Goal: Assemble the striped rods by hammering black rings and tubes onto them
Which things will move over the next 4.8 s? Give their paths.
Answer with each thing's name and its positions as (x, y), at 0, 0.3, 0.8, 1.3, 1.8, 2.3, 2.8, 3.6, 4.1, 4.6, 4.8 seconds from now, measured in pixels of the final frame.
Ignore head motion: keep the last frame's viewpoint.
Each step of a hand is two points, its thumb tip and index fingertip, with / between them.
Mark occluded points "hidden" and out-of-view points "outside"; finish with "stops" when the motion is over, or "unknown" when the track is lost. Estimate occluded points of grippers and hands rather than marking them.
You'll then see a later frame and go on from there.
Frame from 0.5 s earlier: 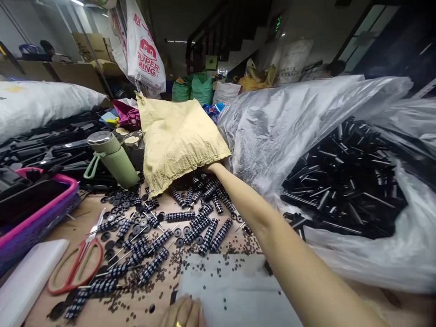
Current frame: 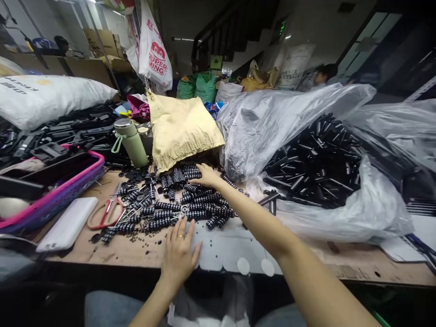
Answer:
small hammer with black handle: hidden hidden hidden (299, 269) (299, 269) (299, 269) (299, 269) (299, 269) (299, 269) (291, 264) (289, 259)
bunch of striped rods: (189, 174) (200, 192) stops
striped rod: hidden hidden (229, 218) (232, 224) (235, 230) (243, 253) (240, 270) (244, 273) (240, 267) (235, 261) (234, 259)
black plastic tube: hidden (265, 201) (265, 201) (260, 202) (245, 231) (250, 247) (246, 272) (245, 273) (245, 252) (240, 253) (238, 254)
left hand: (197, 241)/(194, 221) (199, 237)/(199, 221) (227, 231)/(229, 217) (230, 204)/(230, 195) (251, 234)/(245, 237) (251, 255)/(250, 244) (248, 244)/(248, 235) (260, 254)/(251, 247) unknown
right hand: (192, 182)/(197, 166) (234, 216)/(232, 208) (237, 203)/(233, 197) (252, 209)/(270, 195) (252, 258)/(252, 216) (266, 248)/(252, 245) (245, 319)/(257, 245) (242, 313)/(258, 246) (246, 256)/(250, 241) (267, 249)/(272, 248) (278, 255)/(276, 260)

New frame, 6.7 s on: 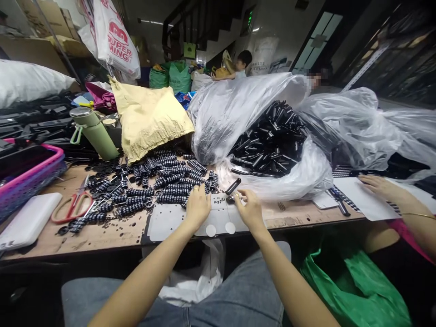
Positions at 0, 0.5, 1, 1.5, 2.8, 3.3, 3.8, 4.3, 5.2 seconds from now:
small hammer with black handle: (244, 216) (244, 216) (244, 216) (244, 216) (244, 216) (244, 216) (244, 217) (210, 226) (248, 219)
striped rod: (206, 189) (197, 209) (197, 220) (200, 215) (200, 227) (206, 220) (195, 212) (188, 219) hidden
black plastic tube: (233, 186) (228, 189) (207, 213) (215, 216) (205, 225) (210, 215) (204, 210) hidden hidden
left hand: (208, 196)/(206, 186) (205, 191)/(205, 188) (211, 204)/(205, 198) (197, 223)/(199, 210) (206, 201)/(209, 207) (209, 219)/(211, 205) (197, 217)/(206, 208) (215, 230)/(214, 209) (196, 193)/(200, 187)
right hand: (235, 197)/(235, 192) (223, 196)/(221, 194) (212, 225)/(217, 218) (209, 231)/(219, 201) (199, 248)/(209, 201) (207, 227)/(213, 202) (241, 218)/(239, 225) (213, 230)/(211, 237) (240, 170)/(239, 173)

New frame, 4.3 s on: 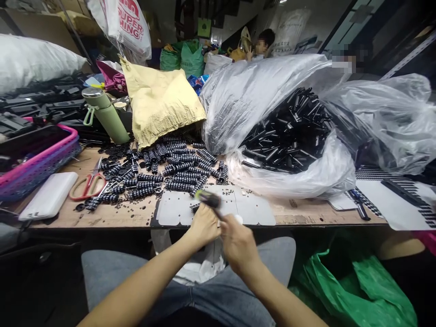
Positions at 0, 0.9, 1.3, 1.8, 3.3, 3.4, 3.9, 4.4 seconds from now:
small hammer with black handle: (221, 218) (264, 215) (264, 215) (264, 215) (264, 215) (264, 215) (264, 215) (258, 208)
striped rod: (199, 184) (203, 179) (201, 199) (201, 195) (205, 211) (205, 212) (208, 209) (202, 201)
black plastic tube: hidden (248, 163) (216, 186) (217, 201) (210, 210) (210, 208) (213, 205) (213, 200)
left hand: (223, 221)/(223, 200) (205, 183)/(210, 177) (215, 186)/(211, 191) (210, 194)/(209, 192) (211, 190)/(214, 196) (212, 189)/(215, 196) (212, 209)/(215, 196) (204, 207)/(212, 200)
right hand: (223, 222)/(220, 228) (253, 163)/(252, 166) (219, 201)/(209, 198) (209, 215)/(220, 183) (203, 233)/(213, 188) (203, 231)/(213, 188) (205, 222)/(214, 193) (257, 212)/(256, 218)

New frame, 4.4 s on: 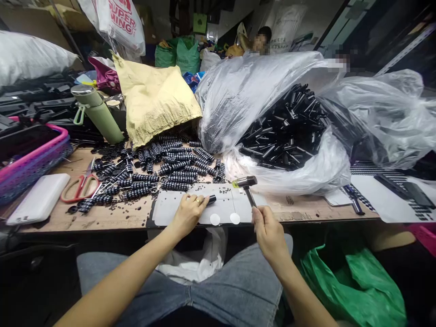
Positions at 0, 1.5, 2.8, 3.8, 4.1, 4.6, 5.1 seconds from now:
small hammer with black handle: (254, 207) (257, 219) (257, 219) (257, 219) (257, 219) (254, 206) (218, 224)
striped rod: (175, 186) (182, 184) (198, 197) (204, 213) (209, 206) (206, 201) hidden
black plastic tube: hidden (245, 149) (214, 199) (207, 208) (212, 203) (215, 201) hidden
left hand: (200, 207)/(209, 199) (191, 191)/(192, 186) (202, 196)/(204, 191) (210, 192)/(214, 196) (214, 205)/(217, 192) (204, 204)/(213, 198) (220, 221)/(223, 201)
right hand: (254, 210)/(253, 216) (248, 148)/(249, 147) (206, 212)/(213, 186) (200, 231)/(209, 189) (208, 215)/(214, 187) (249, 211)/(247, 217) (213, 223)/(213, 229)

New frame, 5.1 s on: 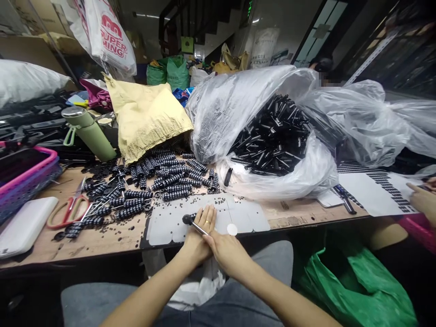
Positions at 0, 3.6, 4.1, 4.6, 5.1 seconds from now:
small hammer with black handle: (213, 239) (246, 207) stops
striped rod: hidden hidden hidden (173, 190) (173, 200)
left hand: (216, 233)/(218, 212) (190, 298)/(194, 279) (133, 212)/(136, 205) (184, 197)/(184, 197) (179, 199)/(180, 199)
right hand: (208, 237)/(210, 243) (249, 319)/(253, 286) (207, 295)/(204, 271) (208, 276)/(204, 261) (226, 157)/(223, 162)

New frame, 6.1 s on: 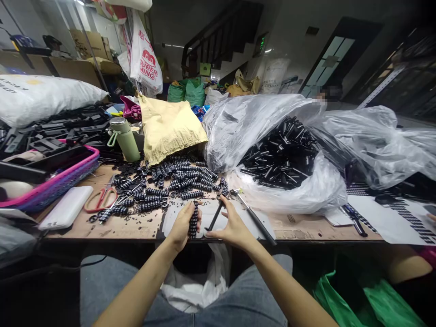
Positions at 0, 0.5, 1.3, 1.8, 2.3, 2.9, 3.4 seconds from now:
small hammer with black handle: (253, 215) (253, 215) (253, 215) (247, 220) (213, 238) (250, 225) (254, 225)
striped rod: (193, 219) (195, 229) (203, 218) (199, 218) (198, 225) (223, 284) hidden
black plastic tube: (215, 216) (202, 227) (207, 217) (209, 217) hidden hidden hidden
left hand: (198, 205)/(202, 204) (200, 208)/(204, 208) (206, 220)/(209, 206) (200, 221)/(208, 213) (218, 236)/(215, 214) (203, 199)/(202, 195) (201, 195)/(201, 200)
right hand: (209, 236)/(221, 196) (200, 251)/(202, 205) (202, 231)/(207, 202) (247, 224)/(245, 232) (218, 242)/(217, 250) (253, 215)/(256, 219) (252, 174)/(250, 179)

